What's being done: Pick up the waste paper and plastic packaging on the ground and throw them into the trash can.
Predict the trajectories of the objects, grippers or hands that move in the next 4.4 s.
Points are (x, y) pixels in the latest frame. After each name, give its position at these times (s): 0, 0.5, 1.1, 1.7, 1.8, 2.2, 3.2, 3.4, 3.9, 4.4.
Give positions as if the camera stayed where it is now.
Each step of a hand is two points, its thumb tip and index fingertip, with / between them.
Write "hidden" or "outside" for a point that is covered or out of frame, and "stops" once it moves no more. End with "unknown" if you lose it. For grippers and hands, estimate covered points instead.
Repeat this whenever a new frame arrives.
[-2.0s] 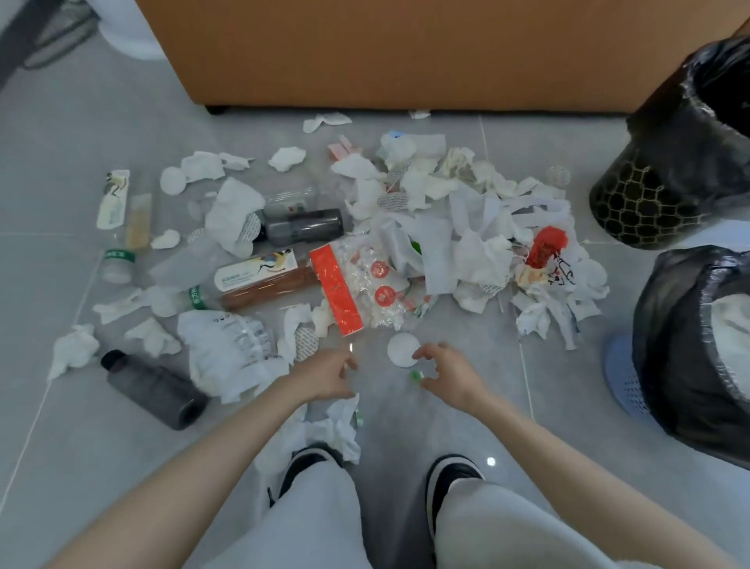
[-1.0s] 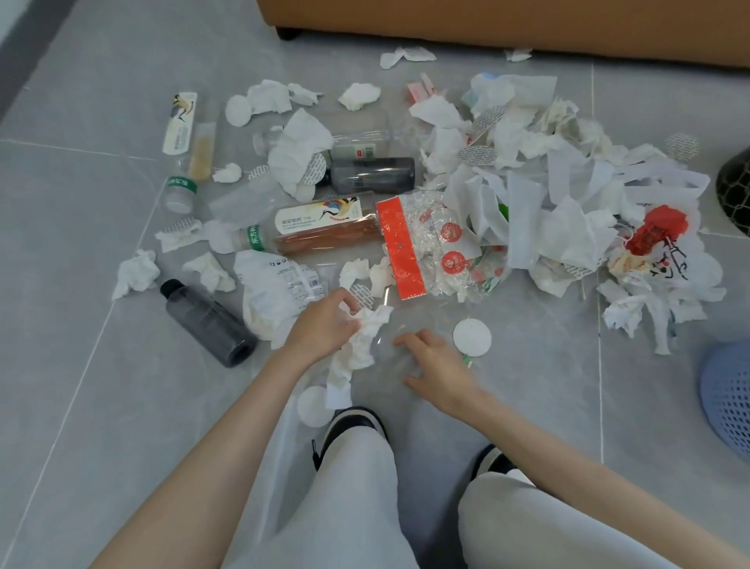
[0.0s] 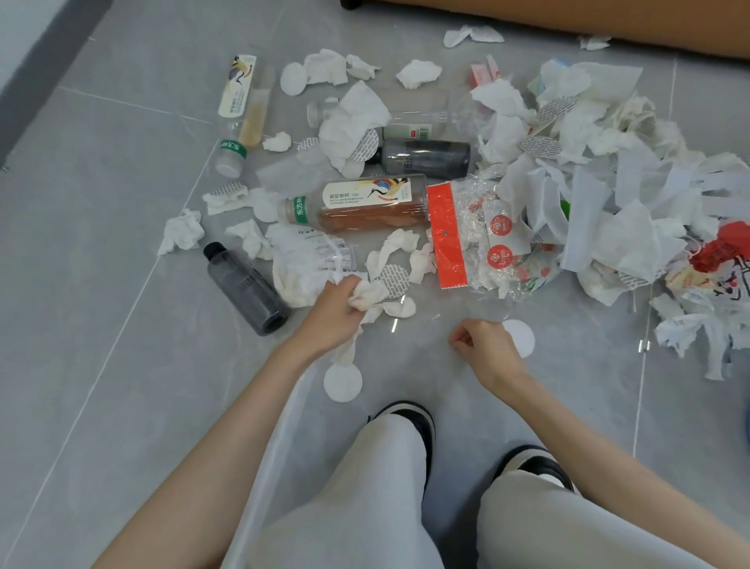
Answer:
crumpled white tissue: (367, 296) (350, 359) (364, 361) (372, 345) (381, 326) (561, 193) outside hidden hidden hidden
round white pad: (518, 338) (509, 339) (500, 339) (494, 355) (502, 354) (669, 298) hidden hidden hidden hidden
round white pad: (342, 381) (342, 381) (345, 386) (362, 367) (378, 354) (574, 237) hidden hidden hidden hidden
white plastic bag with red print: (721, 260) (721, 260) (721, 260) (721, 260) (721, 260) (721, 260) (721, 260) (721, 260) (721, 260) (709, 295)
small crumpled white paper scrap: (677, 331) (677, 331) (677, 331) (677, 331) (677, 331) (677, 331) (677, 331) (677, 331) (677, 331) (622, 332)
left hand: (360, 302)/(365, 300) (345, 374)/(345, 355) (338, 379)/(354, 346) (368, 368)/(358, 356) (387, 356)/(374, 342) (575, 235)/(570, 220) outside outside (615, 241)/(623, 225) (601, 285)/(629, 269)
right hand: (466, 343)/(457, 344) (484, 320)/(483, 315) (482, 353)/(502, 320) (481, 348)/(488, 338) (490, 346)/(494, 336) (639, 274)/(628, 269) outside outside (720, 320)/(724, 301) (649, 350)/(639, 343)

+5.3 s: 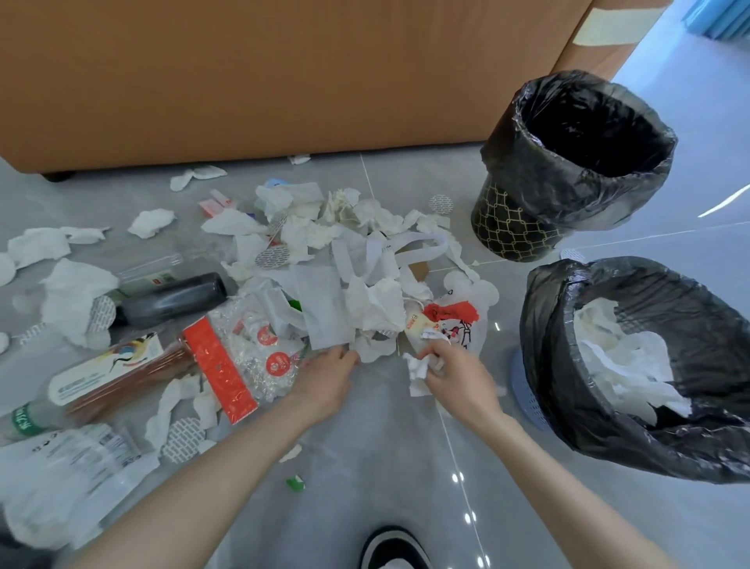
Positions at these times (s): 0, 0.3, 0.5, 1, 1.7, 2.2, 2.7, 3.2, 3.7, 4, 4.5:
white plastic bag with red print: (451, 325) (437, 348) (446, 350) (440, 301) (634, 298) (698, 352) (646, 347) (606, 360) (628, 368) stops
small crumpled white paper scrap: (418, 373) (389, 441) (389, 441) (389, 441) (389, 441) (389, 441) (389, 441) (389, 441) (389, 441) (389, 441) (376, 437)
left hand: (346, 376)/(354, 357) (356, 376)/(368, 360) (355, 368)/(371, 348) (388, 334)/(385, 327) (613, 189)/(604, 187) (689, 345)/(685, 290) (580, 342)/(597, 307) (559, 360)/(594, 329) (505, 315)/(538, 285) (372, 318)/(390, 284) (260, 422)/(275, 391)
right hand: (427, 366)/(417, 359) (448, 317)/(444, 314) (466, 295)/(459, 298) (469, 277)/(462, 260) outside outside (588, 367)/(582, 344) (560, 392)/(551, 366) (606, 295)/(587, 284) (474, 338)/(465, 337) (379, 456)/(368, 424)

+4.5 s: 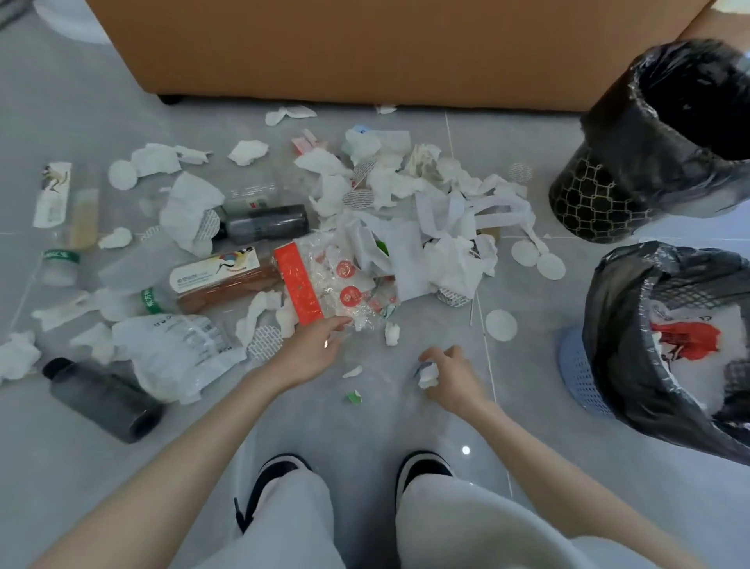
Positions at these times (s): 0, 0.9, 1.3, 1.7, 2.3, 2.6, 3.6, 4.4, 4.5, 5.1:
small crumpled white paper scrap: (428, 374) (393, 348) (347, 374) (358, 359) (376, 333) (443, 269) hidden hidden hidden hidden
small green wrapper scrap: (353, 397) (353, 397) (353, 397) (350, 389) (351, 343) (408, 274) hidden hidden hidden hidden
patterned round seal with tissue scraps: (265, 341) (265, 341) (272, 343) (272, 338) (263, 311) (308, 221) (717, 347) hidden hidden hidden
left hand: (338, 336)/(350, 314) (271, 397)/(271, 358) (249, 367)/(258, 361) (274, 353)/(272, 350) (261, 326)/(256, 288) (318, 241)/(307, 202) outside/(720, 262) (363, 247)/(367, 224) (365, 250)/(368, 227) (417, 274)/(387, 214)
right hand: (430, 390)/(422, 362) (392, 351)/(389, 345) (363, 369)/(347, 358) (372, 407)/(360, 380) (354, 340)/(360, 341) (414, 272)/(418, 272) outside (463, 280)/(471, 248) (444, 281)/(460, 242) (434, 314)/(438, 317)

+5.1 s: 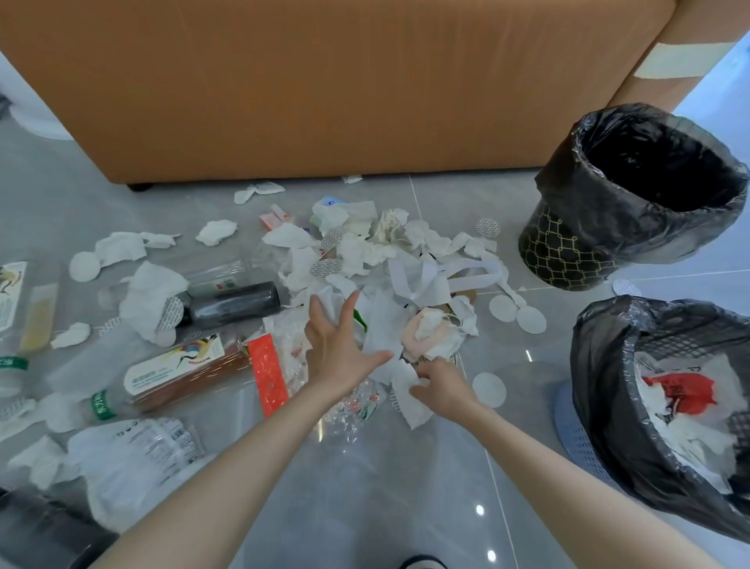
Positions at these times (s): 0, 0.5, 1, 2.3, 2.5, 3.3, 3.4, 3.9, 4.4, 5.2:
translucent white bag with strap handles: (381, 317) (373, 327) (369, 301) outside outside outside outside outside outside (629, 390)
left hand: (391, 350)/(355, 289) (351, 336)/(343, 339) (329, 318)/(320, 326) outside/(734, 247) outside/(741, 267) outside (727, 295)/outside (652, 333)/(737, 365) (672, 328)/(745, 320) (627, 353)/(663, 334)
right hand: (416, 388)/(421, 392) (425, 335)/(429, 329) (416, 345)/(424, 346) outside outside outside outside outside outside (656, 424)/(648, 397)

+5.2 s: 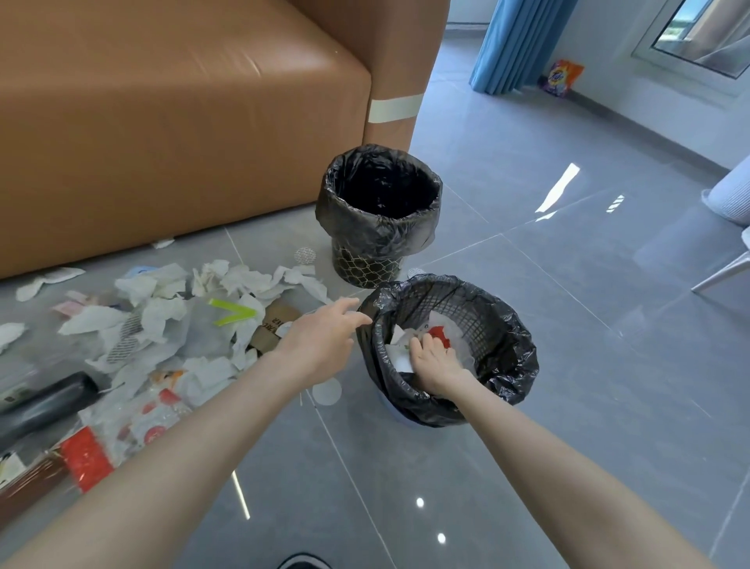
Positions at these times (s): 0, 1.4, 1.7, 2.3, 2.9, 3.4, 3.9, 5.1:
large crumpled white tissue: hidden (265, 371) (265, 371) (265, 371) (244, 400) (264, 299) (425, 307) (419, 378)
left hand: (348, 330)/(372, 309) (262, 309)/(290, 287) (171, 341)/(194, 318) (180, 411)/(187, 372) (188, 411)/(208, 400) (208, 283)/(214, 292) (430, 302)/(419, 277) (133, 437)/(138, 410)
right hand: (424, 367)/(419, 350) (353, 303)/(344, 298) (283, 351)/(273, 347) (258, 405)/(253, 396) (259, 399)/(254, 400) (288, 298)/(283, 297) (450, 315)/(444, 308) (283, 435)/(280, 415)

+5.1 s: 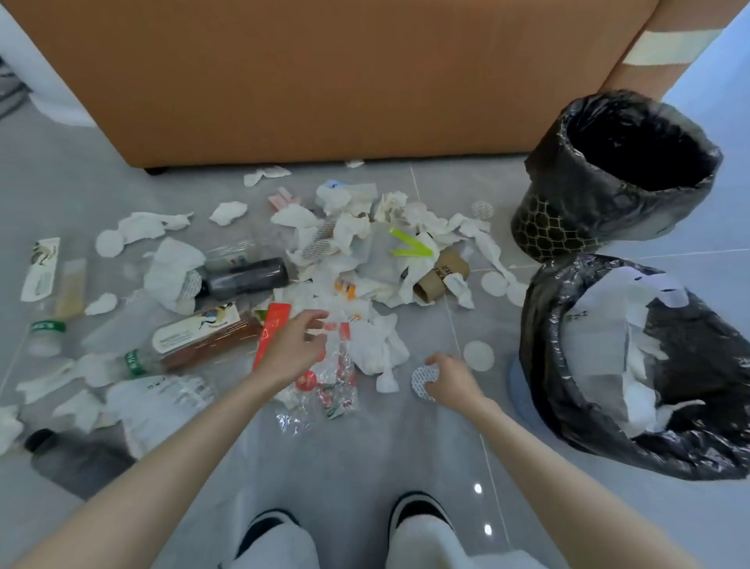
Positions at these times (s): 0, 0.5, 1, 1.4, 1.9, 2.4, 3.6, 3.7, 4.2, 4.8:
patterned round seal: (425, 381) (423, 388) (369, 362) (375, 365) (418, 273) (716, 271) hidden hidden hidden hidden
clear plastic packaging with red header: (305, 366) (304, 363) (313, 380) (308, 376) (314, 286) (549, 187) (637, 329) (632, 341) (611, 347) (587, 374)
left hand: (323, 333)/(328, 312) (307, 365)/(256, 329) (303, 388)/(286, 392) (289, 389)/(284, 387) (294, 297)/(283, 296) (510, 193)/(501, 185) (620, 331)/(631, 303) (607, 348)/(612, 339) (561, 355)/(552, 343) (553, 364)/(546, 314)
right hand: (430, 384)/(428, 364) (422, 390)/(435, 377) (366, 361)/(378, 369) (369, 359)/(376, 349) (412, 265)/(420, 245) (707, 245)/(729, 239) (660, 367)/outside (657, 363)/(666, 291) (584, 365)/(575, 322) (545, 392)/(545, 381)

